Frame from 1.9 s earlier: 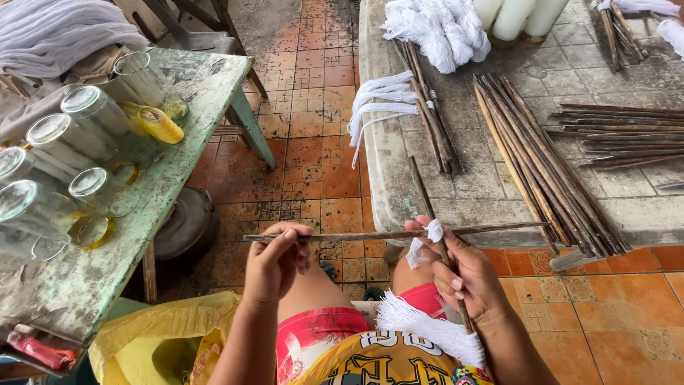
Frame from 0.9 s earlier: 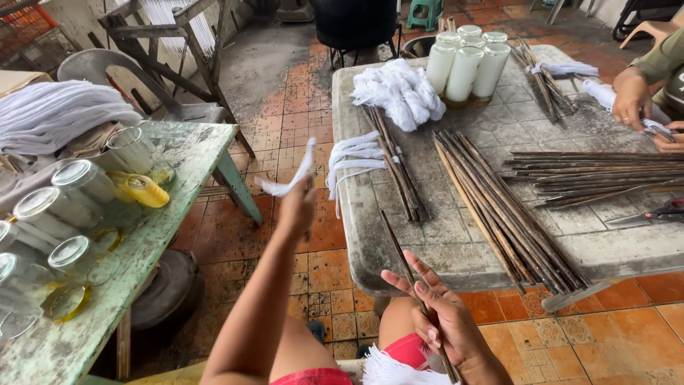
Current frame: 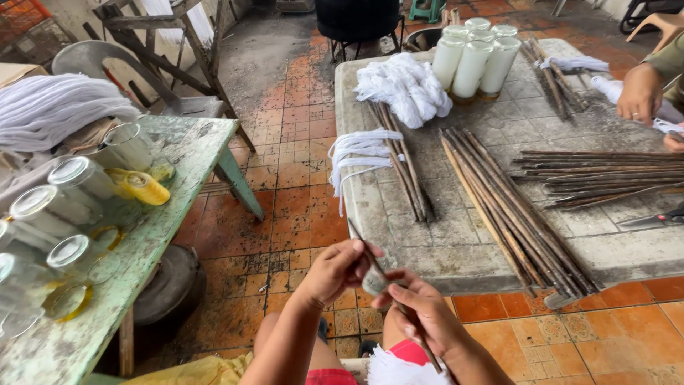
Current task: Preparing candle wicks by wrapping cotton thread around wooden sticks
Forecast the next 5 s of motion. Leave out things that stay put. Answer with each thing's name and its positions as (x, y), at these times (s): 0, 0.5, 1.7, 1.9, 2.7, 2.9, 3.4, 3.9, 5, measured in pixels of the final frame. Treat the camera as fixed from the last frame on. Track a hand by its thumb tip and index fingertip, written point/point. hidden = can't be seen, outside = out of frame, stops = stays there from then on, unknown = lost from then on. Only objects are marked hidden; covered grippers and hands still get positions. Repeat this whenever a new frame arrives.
long brown wooden stick: (394, 295) (325, 277) (355, 222) (358, 222) (351, 232) (352, 228) (349, 230) (352, 224) (341, 228)
thick bundle of white wicks: (404, 370) (351, 307) (376, 301) (375, 308) stops
small bunch of white wicks: hidden hidden hidden hidden (344, 253) (362, 263) (358, 262) (361, 262) (350, 265)
left hand: (360, 244)/(381, 254) (228, 231)/(248, 231) (365, 273)/(368, 276) (364, 269)/(370, 277) (339, 251)/(350, 255) (380, 298)/(375, 290) (375, 287)/(372, 284) (370, 277)/(369, 279) (375, 306)/(373, 295)
right hand: (393, 288)/(386, 282) (391, 318)/(373, 274) (385, 281)/(380, 278) (386, 280)/(383, 277) (385, 287)/(383, 290) (386, 286)/(382, 288) (386, 291)/(382, 281) (388, 283)/(384, 282) (386, 297)/(381, 281)

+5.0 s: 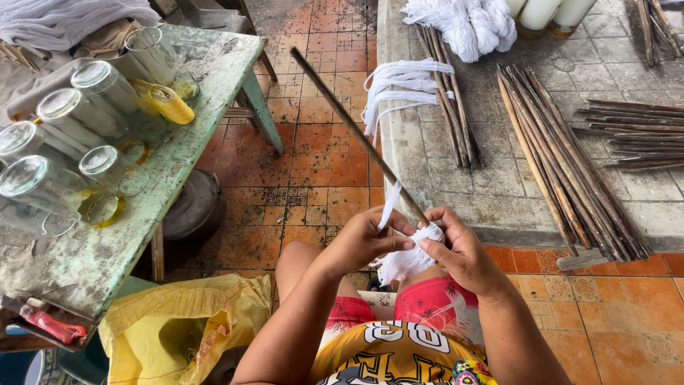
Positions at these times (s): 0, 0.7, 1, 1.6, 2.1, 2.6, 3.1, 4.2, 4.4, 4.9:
long brown wooden stick: (383, 165) (398, 158) (395, 156) (396, 159) (396, 159) (396, 162) (388, 170) (395, 161) stops
small bunch of white wicks: (389, 205) (395, 199) (399, 202) (400, 199) (401, 202) (401, 205) (372, 183) (398, 201) stops
left hand: (413, 250)/(410, 239) (407, 232)/(404, 228) (411, 226)/(410, 219) (405, 220)/(403, 220) (411, 223)/(410, 224) (409, 228)/(405, 227) (368, 185)/(376, 188) (407, 220)/(408, 223) (401, 219)/(405, 221) (412, 228)/(408, 231)
right hand: (424, 242)/(420, 226) (427, 233)/(426, 220) (429, 229)/(422, 222) (426, 228)/(420, 224) (427, 229)/(423, 227) (427, 230)/(422, 230) (423, 236)/(416, 230) (421, 230)/(416, 231) stops

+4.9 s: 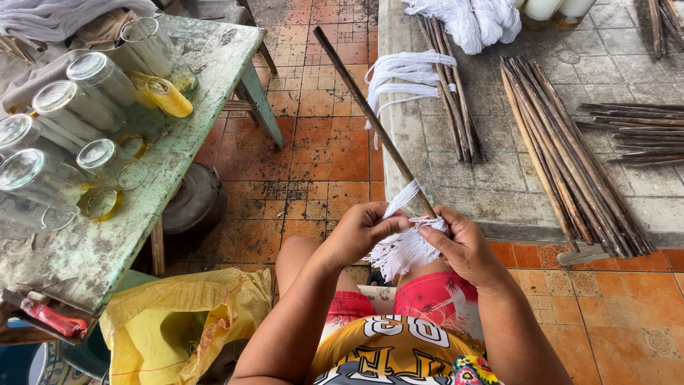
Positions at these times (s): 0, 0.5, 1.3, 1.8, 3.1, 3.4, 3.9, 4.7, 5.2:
long brown wooden stick: (395, 156) (391, 162) (386, 168) (392, 161) (400, 154) (401, 154) (401, 154) (408, 146) (386, 170)
small bunch of white wicks: (400, 199) (380, 190) (372, 183) (395, 195) (401, 193) (395, 191) (397, 194) (404, 197) (365, 190)
left hand: (412, 223)/(408, 226) (385, 194)/(389, 199) (379, 192)/(385, 197) (406, 216)/(401, 215) (403, 205)/(401, 210) (396, 193)/(398, 203) (400, 199)/(402, 208) (413, 224)/(408, 225) (384, 189)/(386, 194)

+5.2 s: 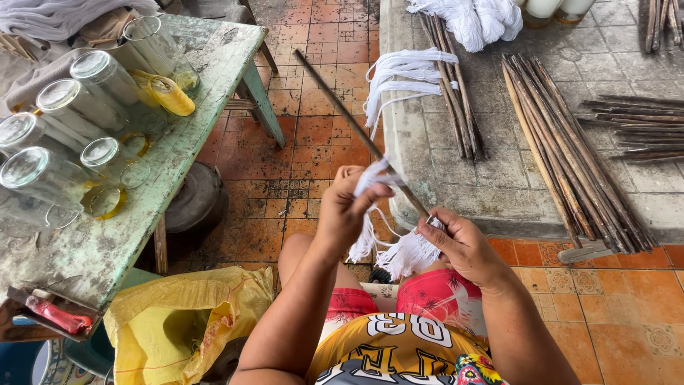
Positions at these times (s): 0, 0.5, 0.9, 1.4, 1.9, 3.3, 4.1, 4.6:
long brown wooden stick: (388, 168) (422, 227) (435, 248) (480, 236) (489, 236) (392, 244) (424, 243) (410, 245)
light tan wooden stick: (538, 156) (538, 156) (538, 156) (545, 157) (528, 159) (222, 183) (346, 255) (320, 151)
thick bundle of white wicks: (410, 252) (421, 289) (430, 305) (459, 313) (476, 318) (415, 329) (422, 318) (417, 309)
small bunch of white wicks: (368, 187) (361, 213) (427, 249) (487, 249) (494, 254) (376, 276) (384, 264) (347, 205)
left hand: (386, 186)/(388, 191) (291, 187)/(293, 187) (423, 182)/(427, 208) (550, 167)/(552, 171) (539, 153)/(532, 158) (206, 133)/(180, 176) (300, 261)/(311, 260) (317, 166)/(327, 168)
right hand: (422, 226)/(420, 233) (449, 270)/(434, 278) (447, 288)/(442, 280) (490, 278)/(489, 271) (502, 275)/(484, 229) (417, 274)/(376, 258) (500, 222)/(401, 224) (416, 255)/(398, 226)

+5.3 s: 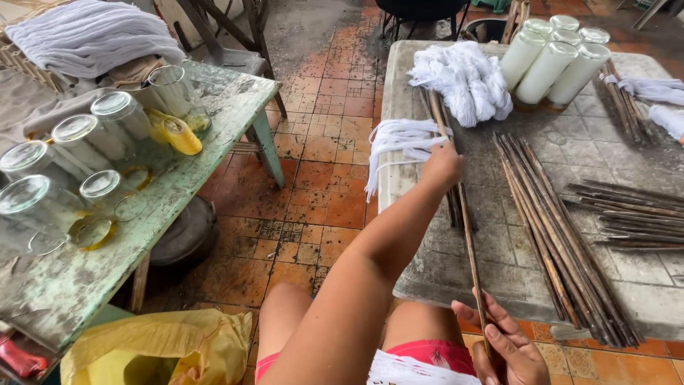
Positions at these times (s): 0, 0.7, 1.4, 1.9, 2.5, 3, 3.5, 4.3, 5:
long brown wooden stick: (478, 289) (344, 290) (336, 231) (337, 223) (348, 216) (360, 211) (359, 216) (357, 220) (368, 208)
light tan wooden stick: (445, 144) (445, 161) stops
thick bundle of white wicks: (417, 372) (373, 347) (353, 305) (354, 308) (364, 309) (370, 299) (371, 306) (372, 304) (373, 297)
small bunch of white wicks: (404, 141) (391, 146) stops
left hand: (463, 156)/(453, 152) (281, 224)/(301, 233) (360, 294)/(359, 274) (363, 296)/(360, 282) (355, 279)/(356, 280) (369, 286)/(367, 281) (354, 267)/(357, 271) (354, 264)/(356, 265) (370, 291)/(365, 286)
right hand: (492, 331)/(479, 292) (356, 300)/(348, 263) (364, 286)/(361, 279) (364, 294)/(359, 281) (379, 290)/(374, 285) (383, 284)/(378, 274) (382, 288)/(380, 287) (380, 287)/(377, 286) (384, 287)/(381, 276)

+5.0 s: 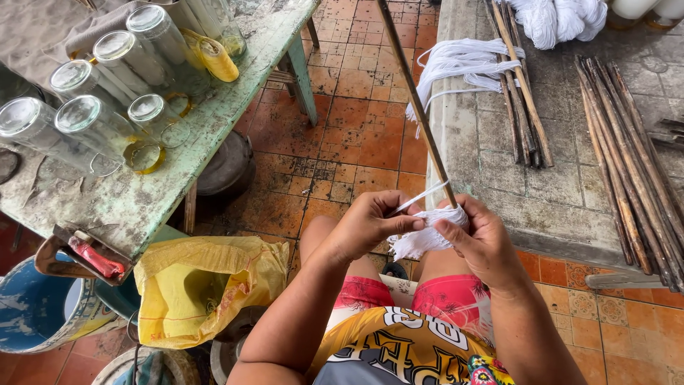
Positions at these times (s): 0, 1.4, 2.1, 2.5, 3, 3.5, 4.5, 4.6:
long brown wooden stick: (429, 137) (413, 145) (400, 160) (422, 143) (436, 141) (422, 149) (416, 149) (416, 151)
thick bundle of white wicks: (427, 232) (422, 235) (417, 243) (421, 235) (420, 241) stops
left hand: (426, 225)/(420, 220) (424, 226)/(418, 222) (391, 177)/(402, 180) (426, 222)/(422, 219) (429, 228)/(422, 215) (407, 183)/(407, 185) (396, 181)/(397, 183) (412, 199)/(410, 194)
right hand: (440, 223)/(437, 212) (429, 226)/(434, 195) (422, 226)/(424, 230) (433, 217)/(431, 217) (438, 213)/(435, 213) (432, 217)/(429, 212) (434, 221)/(431, 216) (435, 224)/(430, 220)

